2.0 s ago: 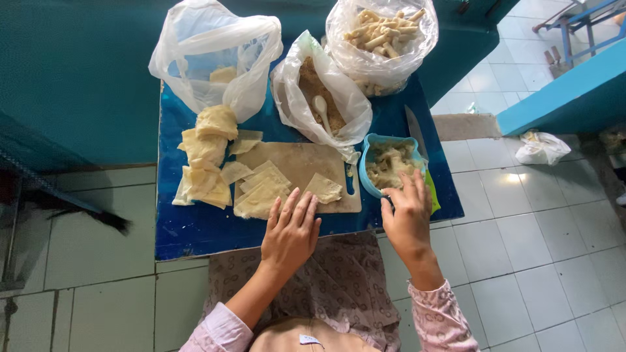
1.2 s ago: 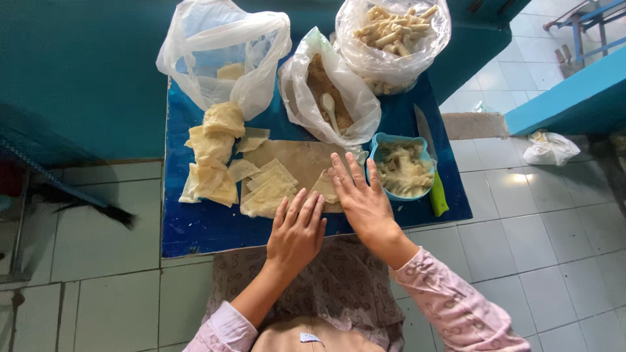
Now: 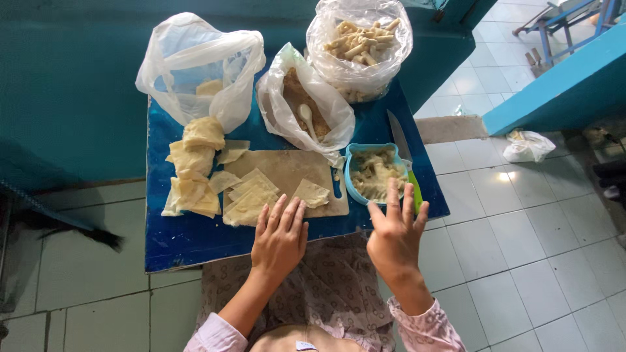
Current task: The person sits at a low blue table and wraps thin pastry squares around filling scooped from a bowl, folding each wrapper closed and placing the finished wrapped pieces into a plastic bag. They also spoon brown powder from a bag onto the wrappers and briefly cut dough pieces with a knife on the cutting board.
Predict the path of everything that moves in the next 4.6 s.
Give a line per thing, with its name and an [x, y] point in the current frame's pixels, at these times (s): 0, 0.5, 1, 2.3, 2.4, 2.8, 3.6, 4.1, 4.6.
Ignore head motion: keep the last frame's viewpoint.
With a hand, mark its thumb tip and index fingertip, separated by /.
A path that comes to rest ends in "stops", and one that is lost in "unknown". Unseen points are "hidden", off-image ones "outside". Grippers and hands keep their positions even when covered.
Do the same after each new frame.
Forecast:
white plastic spoon: [307, 118] [307, 118] [306, 116] [317, 112] [320, 117] [323, 112] [331, 148] [325, 153] [320, 158]
bundle of pastry sheets: hidden hidden hidden hidden hidden hidden hidden [551, 287] [338, 257]
left hand: [306, 224]/[301, 202] [305, 224]/[301, 202] [301, 202]/[300, 199] [300, 195]/[294, 195] [302, 195]/[296, 196] [302, 197]/[297, 194] [299, 201]/[293, 186] [170, 287]/[166, 294] [108, 331]/[103, 329]
right hand: [382, 225]/[371, 203] [339, 170]/[346, 153] [313, 128]/[317, 123] [326, 101]/[328, 103] [331, 104]/[331, 104] [336, 105]/[333, 104] [348, 141]/[343, 140] [290, 162]/[297, 130] [225, 337]/[212, 328]

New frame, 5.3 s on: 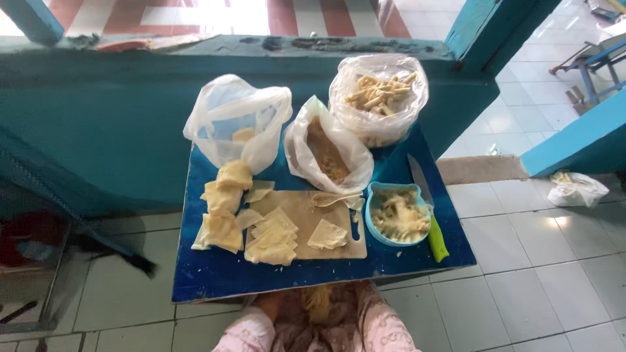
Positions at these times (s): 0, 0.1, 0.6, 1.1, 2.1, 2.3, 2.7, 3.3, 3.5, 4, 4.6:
bundle of pastry sheets: [317, 301] [313, 302] [318, 304] [318, 302] [315, 304] [324, 310] [367, 319] [362, 322] [355, 322] [339, 337] [350, 338]
left hand: [302, 243]/[298, 234] [305, 249]/[300, 239] [321, 273]/[316, 262] [312, 260]/[308, 253] [326, 273]/[344, 277] [332, 283]/[351, 290] [367, 297]/[374, 312] [353, 280]/[361, 289] [344, 272]/[360, 278] [336, 312]/[351, 310] [338, 306]/[350, 307]
right hand: [331, 244]/[334, 232] [324, 245]/[327, 233] [310, 256]/[316, 246] [316, 260]/[320, 257] [316, 289]/[326, 271] [322, 306]/[334, 285] [395, 315]/[397, 299] [377, 323]/[375, 315] [363, 329]/[368, 314] outside/[363, 297] [359, 345]/[356, 291]

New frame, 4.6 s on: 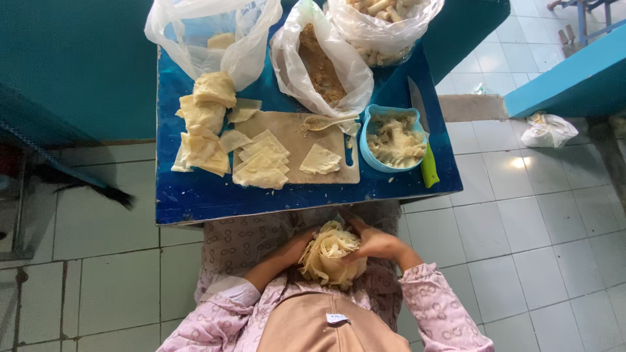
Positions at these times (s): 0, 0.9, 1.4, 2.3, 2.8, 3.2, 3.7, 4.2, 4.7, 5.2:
bundle of pastry sheets: [333, 255] [333, 250] [362, 247] outside [226, 24] [226, 14] hidden hidden hidden hidden
white translucent plastic bag: [213, 35] [213, 35] [213, 35] [213, 35] [213, 35] [220, 8] [229, 26] [223, 23] stops
left hand: [323, 227]/[334, 228] [316, 213]/[330, 214] [360, 207]/[363, 218] outside outside [230, 13]/[245, 17] [265, 66]/[268, 67] [260, 68]/[269, 54] [307, 180]/[311, 166] [294, 197]/[297, 182]
right hand: [343, 258]/[341, 214] [345, 217]/[333, 222] [370, 244]/[355, 239] outside outside outside/[216, 2] [272, 51]/[271, 36] [299, 50]/[298, 36] [340, 174]/[337, 162] [346, 145]/[345, 136]

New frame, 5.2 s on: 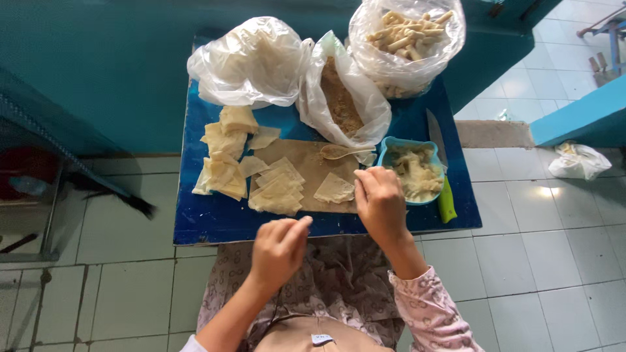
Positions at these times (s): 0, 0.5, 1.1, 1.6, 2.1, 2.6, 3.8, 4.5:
white plastic spoon: [343, 152] [343, 152] [343, 152] [343, 152] [342, 155] [346, 150] [360, 173] [342, 200]
left hand: [303, 232]/[307, 217] [265, 219]/[264, 209] [316, 217]/[316, 206] [314, 201]/[309, 191] [321, 201]/[311, 199] [318, 196]/[315, 188] [316, 195]/[313, 177] [321, 196]/[316, 171]
right hand: [358, 182]/[357, 173] [365, 173]/[364, 166] [339, 207]/[337, 199] [337, 206]/[333, 197] [363, 161]/[363, 160] [364, 146]/[365, 144] [385, 166]/[380, 165] [356, 221]/[349, 208]

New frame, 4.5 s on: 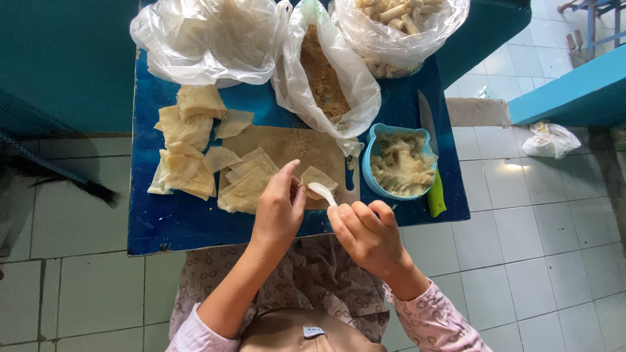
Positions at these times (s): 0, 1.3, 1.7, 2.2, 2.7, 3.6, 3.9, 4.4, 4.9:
white plastic spoon: [326, 194] [322, 81] stops
thin pastry square: [317, 183] [315, 183] [316, 183] [316, 181] [315, 182] [311, 194] [312, 191] [315, 180] [301, 183]
left hand: [303, 189]/[297, 162] [313, 190]/[307, 180] [308, 196]/[310, 187] [310, 192]/[309, 188] [302, 197]/[304, 188] [305, 202]/[299, 199] [298, 213]/[301, 189] [289, 194]/[303, 156] [210, 179]/[198, 141]
right hand: [342, 219]/[335, 205] [321, 189]/[329, 167] [328, 199]/[323, 188] [321, 188]/[326, 186] [321, 194]/[319, 187] [317, 203]/[320, 199] [322, 210]/[321, 187] [325, 189]/[324, 165] [307, 186]/[305, 181]

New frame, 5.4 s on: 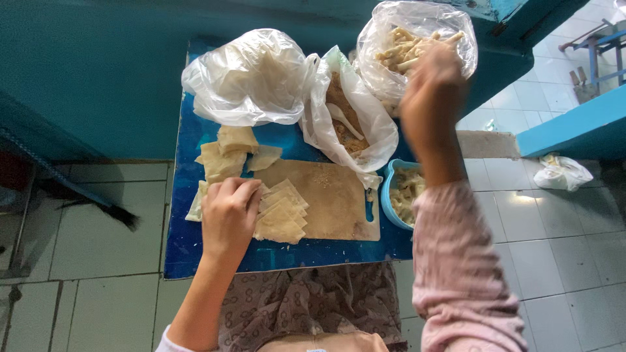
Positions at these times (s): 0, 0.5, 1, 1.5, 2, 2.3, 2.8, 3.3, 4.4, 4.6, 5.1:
white plastic spoon: [343, 119] [343, 119] [343, 119] [343, 119] [337, 117] [344, 115] [349, 114] [361, 188] [348, 155] [347, 164] [347, 164]
thin pastry square: [280, 224] [281, 218] [306, 223] [345, 219] [345, 219] [350, 219] [340, 220] [336, 221] [342, 223] [340, 221] [339, 219]
left hand: [259, 191]/[258, 183] [267, 203]/[265, 200] [270, 204]/[263, 202] [260, 210]/[261, 203] [326, 226]/[312, 221] [331, 224]/[326, 220] [323, 218]/[319, 218] [315, 221]/[313, 212] [329, 226]/[329, 210] [328, 230]/[328, 214] [329, 229]/[330, 223]
right hand: [410, 65]/[410, 57] [301, 242]/[296, 236] [337, 237]/[332, 230] [372, 196]/[368, 188] [354, 129]/[353, 127] [355, 121]/[356, 118] [368, 116]/[362, 116] [388, 192]/[380, 190] [359, 180]/[363, 160] [350, 221]/[356, 217] [348, 220]/[351, 210]

